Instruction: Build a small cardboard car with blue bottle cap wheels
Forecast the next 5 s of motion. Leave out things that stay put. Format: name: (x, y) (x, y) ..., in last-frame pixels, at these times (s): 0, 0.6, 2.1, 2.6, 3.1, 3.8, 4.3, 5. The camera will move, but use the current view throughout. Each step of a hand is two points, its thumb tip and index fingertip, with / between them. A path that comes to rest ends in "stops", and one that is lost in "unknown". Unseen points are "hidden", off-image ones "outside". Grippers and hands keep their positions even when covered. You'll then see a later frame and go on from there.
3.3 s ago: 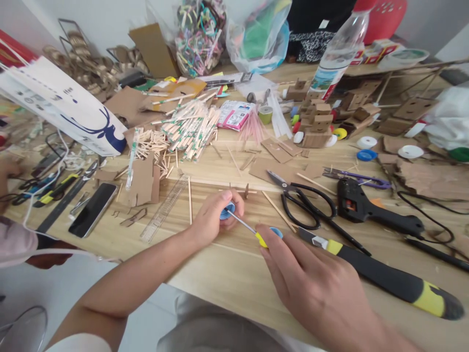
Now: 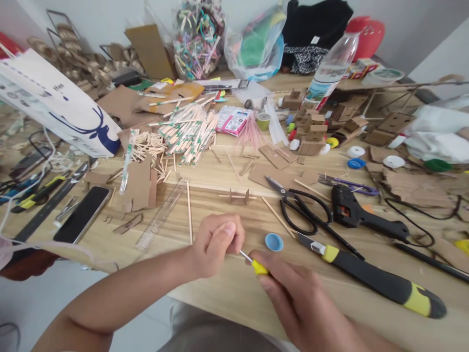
yellow and black screwdriver: (259, 268) (259, 267) (272, 241) (269, 266) (270, 256) (264, 270) (268, 263) (263, 279)
light blue bottle cap: hidden hidden (256, 224) (244, 239) (238, 231) (231, 233) (249, 248) (224, 245)
left hand: (239, 220)/(231, 253) (240, 221)/(231, 254) (266, 230)/(268, 229) (265, 251)/(258, 253) (258, 235)/(247, 245) (240, 236)/(249, 255) (280, 253)/(266, 266) (247, 255)/(237, 263)
right hand: (259, 270)/(242, 269) (257, 268)/(243, 271) (266, 244)/(255, 247) (271, 250)/(264, 281) (271, 262)/(254, 251) (266, 266)/(258, 290) (267, 265)/(260, 274) (268, 280)/(261, 303)

